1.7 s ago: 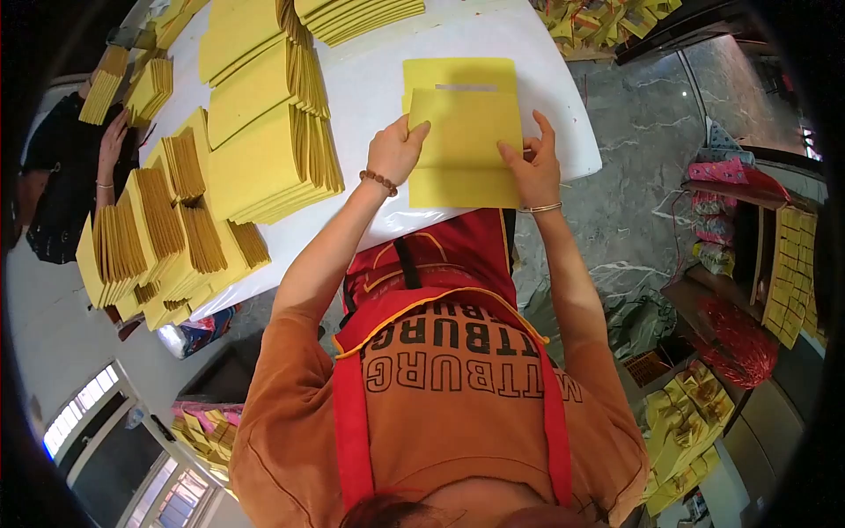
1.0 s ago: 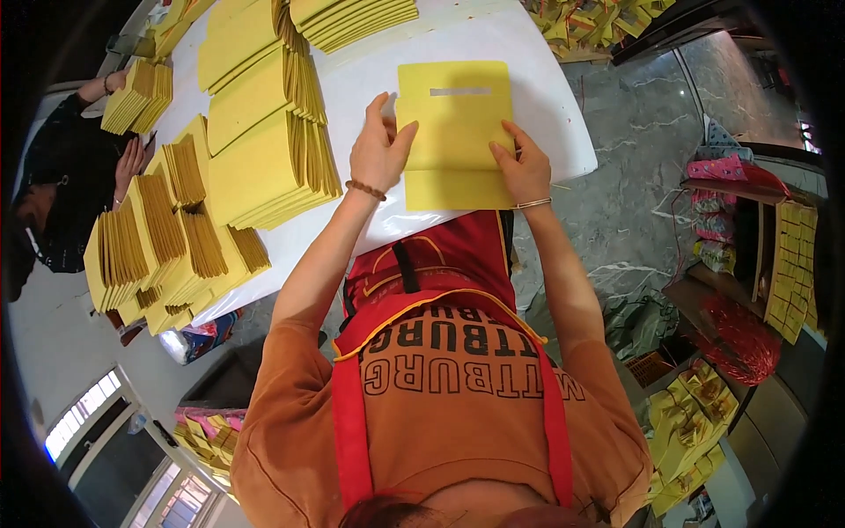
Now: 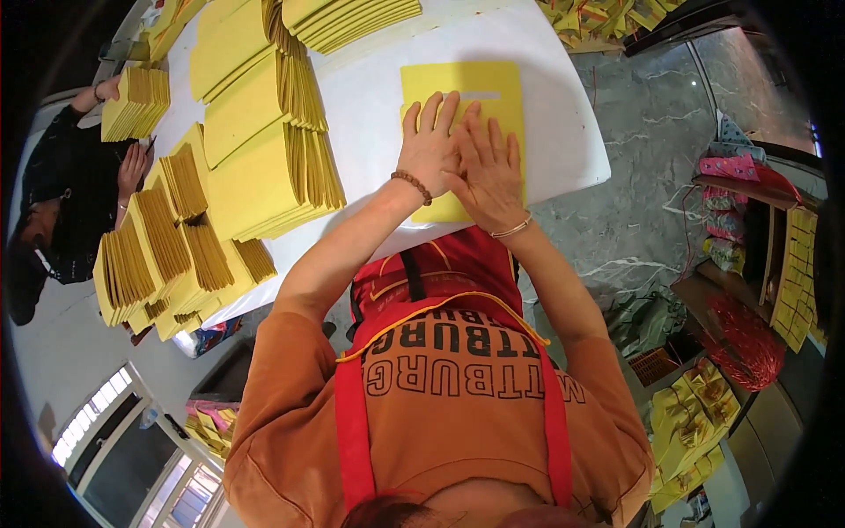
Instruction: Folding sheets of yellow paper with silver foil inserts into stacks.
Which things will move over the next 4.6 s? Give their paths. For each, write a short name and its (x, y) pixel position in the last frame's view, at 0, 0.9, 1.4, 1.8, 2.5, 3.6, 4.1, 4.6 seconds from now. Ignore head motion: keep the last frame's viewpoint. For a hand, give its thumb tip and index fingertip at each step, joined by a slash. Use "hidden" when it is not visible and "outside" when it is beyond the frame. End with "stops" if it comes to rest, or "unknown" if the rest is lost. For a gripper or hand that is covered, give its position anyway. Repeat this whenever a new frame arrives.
folded yellow paper bundle: (463, 140) (473, 135) (471, 134) (477, 127) outside outside hidden hidden
yellow paper sheets with silver foil: hidden hidden hidden hidden (461, 132) (461, 139) (457, 106) (463, 115)
left hand: (466, 146)/(473, 104) (481, 168)/(474, 112) (481, 187)/(484, 138) (465, 161)/(487, 128) outside (492, 105)/(497, 97) (476, 110)/(477, 108) (476, 117)/(474, 131)
right hand: (445, 175)/(457, 129) (482, 151)/(502, 110) (487, 150)/(502, 111) (514, 150)/(535, 114) (490, 158)/(508, 126) (500, 150)/(517, 126) (476, 162)/(489, 128) (484, 160)/(502, 123)

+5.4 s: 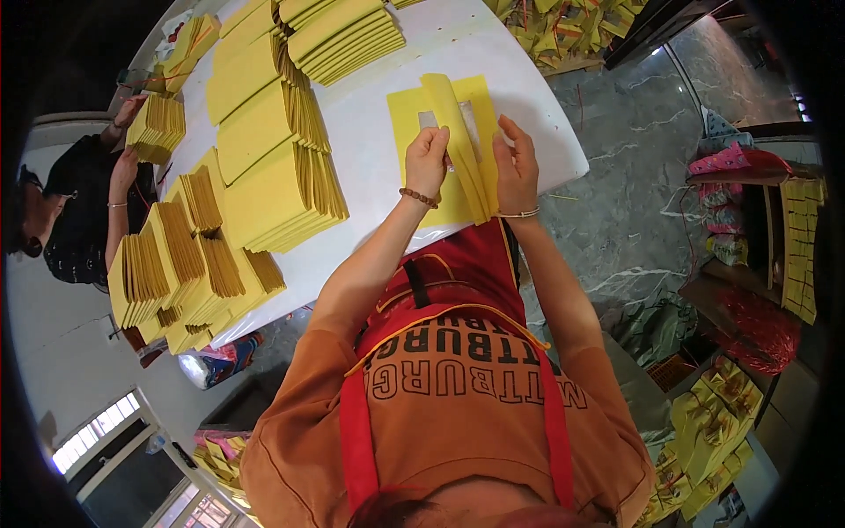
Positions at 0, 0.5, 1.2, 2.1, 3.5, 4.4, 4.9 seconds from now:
left hand: (444, 129)/(452, 141) (446, 125)/(453, 137) (468, 138)/(463, 126) (457, 138)/(455, 121) (467, 148)/(458, 119) stops
right hand: (496, 140)/(506, 121) (498, 135)/(479, 131) (445, 189)/(460, 135) (444, 193)/(467, 134) (440, 195)/(475, 132) stops

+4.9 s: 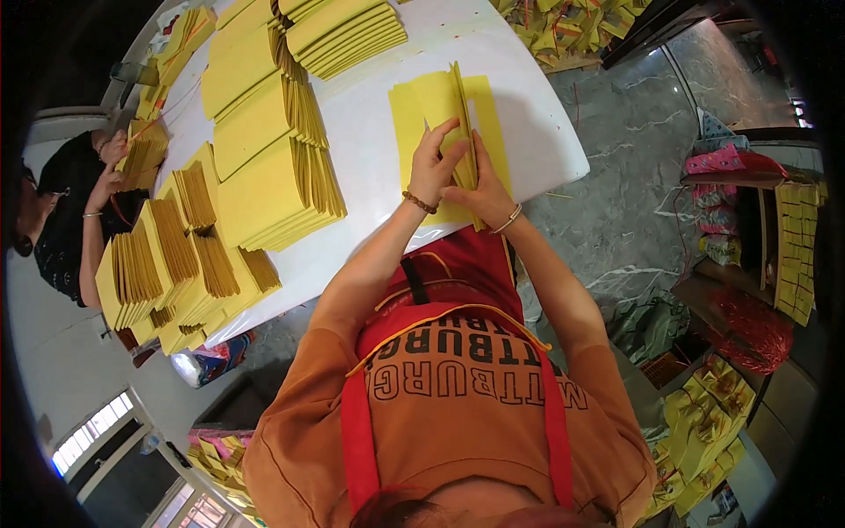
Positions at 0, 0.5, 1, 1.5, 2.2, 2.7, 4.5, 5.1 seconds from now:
left hand: (462, 143)/(455, 121) (452, 140)/(453, 118) (467, 147)/(457, 124) (457, 144)/(457, 126) (449, 138)/(440, 109) (454, 146)/(456, 125) (460, 145)/(456, 121) (475, 151)/(459, 118)

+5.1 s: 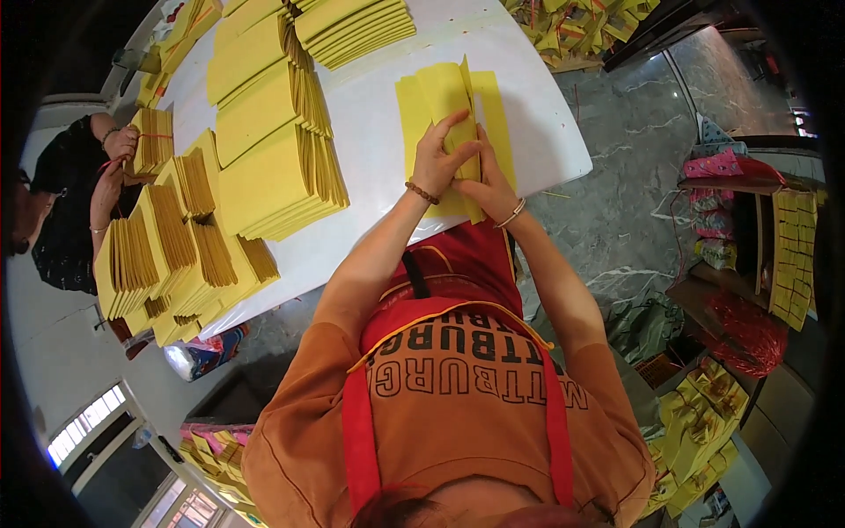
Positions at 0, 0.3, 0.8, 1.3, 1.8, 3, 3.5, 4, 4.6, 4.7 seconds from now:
left hand: (480, 145)/(465, 112) (474, 145)/(463, 114) (467, 137)/(462, 121) (461, 139)/(456, 127) (468, 140)/(465, 121) (461, 135)/(458, 135) (465, 138)/(463, 137) (456, 132)/(458, 119) (467, 135)/(468, 126) (468, 137)/(466, 127)
right hand: (455, 184)/(477, 128) (451, 187)/(479, 126) (470, 155)/(479, 126) (469, 163)/(477, 128) (458, 167)/(479, 126) (478, 152)/(477, 127) (470, 155)/(478, 127) (485, 150)/(477, 129) (459, 167)/(478, 128) (459, 170)/(475, 129)

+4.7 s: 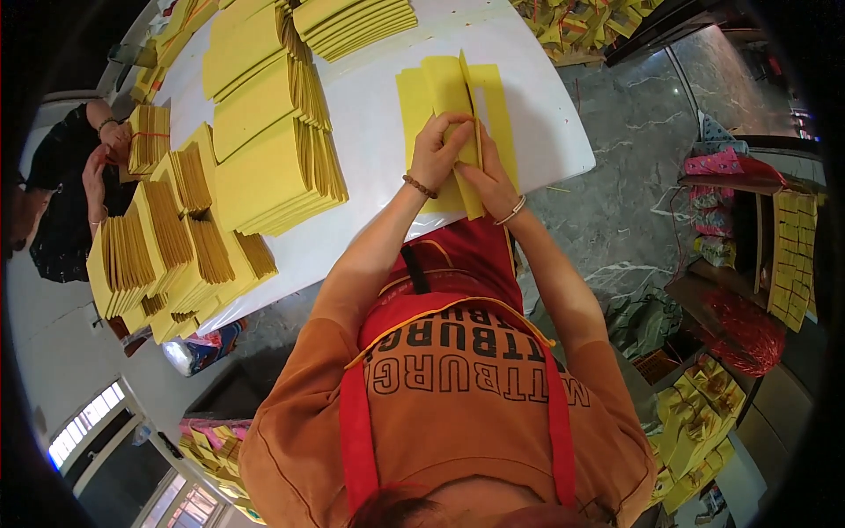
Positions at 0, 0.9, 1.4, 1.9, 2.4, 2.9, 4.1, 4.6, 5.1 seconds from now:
yellow paper sheets with silver foil: (453, 121) (450, 122) (448, 120) (449, 120) (449, 121) (451, 129) (466, 121) (476, 113) (465, 102)
left hand: (470, 130)/(469, 120) (464, 128)/(463, 122) (467, 129)/(463, 121) (464, 129)/(461, 122) (465, 131)/(461, 123) (448, 122)/(448, 107) (437, 108)/(417, 77) (404, 110)/(402, 89) (391, 117)/(370, 90)
right hand: (462, 164)/(478, 122) (451, 182)/(475, 123) (448, 186)/(475, 124) (449, 183)/(475, 123) (449, 185)/(474, 124) (463, 158)/(481, 118) (506, 137)/(495, 109) (555, 152)/(551, 118) (545, 117)/(535, 100)

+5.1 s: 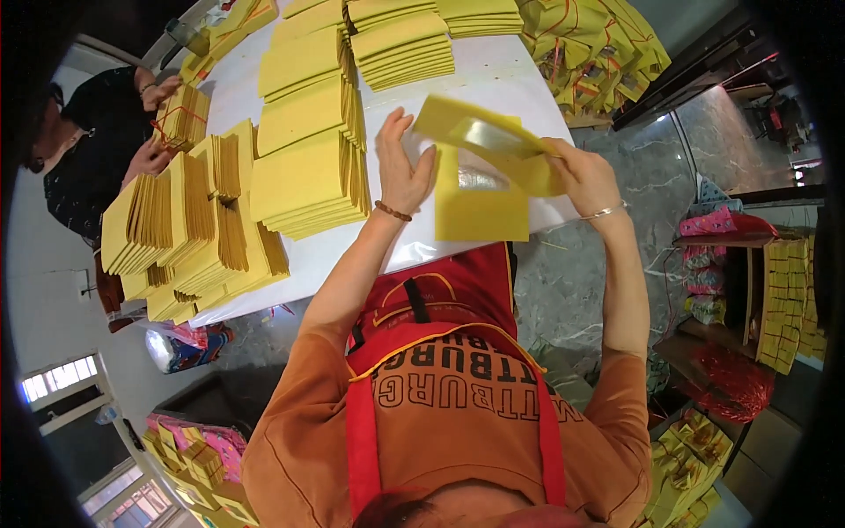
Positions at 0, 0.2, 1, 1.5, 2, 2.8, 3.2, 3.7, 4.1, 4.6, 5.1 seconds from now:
yellow paper sheets with silver foil: (488, 140) (507, 133) (492, 204) (491, 173) (487, 170) (484, 177) (484, 175) (490, 177) (490, 179) (480, 175) (481, 174)
left hand: (424, 145)/(411, 117) (434, 174)/(465, 153) (446, 209)/(457, 201) (450, 182)/(445, 184) (449, 189)/(457, 164) (448, 195)/(452, 172) (446, 194)/(450, 169) (509, 197)/(510, 160) (494, 194)/(501, 165) (486, 193)/(486, 153) (471, 213)/(489, 174)
right hand: (554, 158)/(546, 144) (554, 169)/(544, 160) (537, 229)/(532, 211) (531, 184)/(532, 184) (527, 184)/(534, 167) (524, 186)/(527, 172) (523, 185)/(526, 171) (522, 186)/(525, 173) (476, 205)/(488, 171) (472, 200)/(484, 169) (496, 189)/(507, 155)

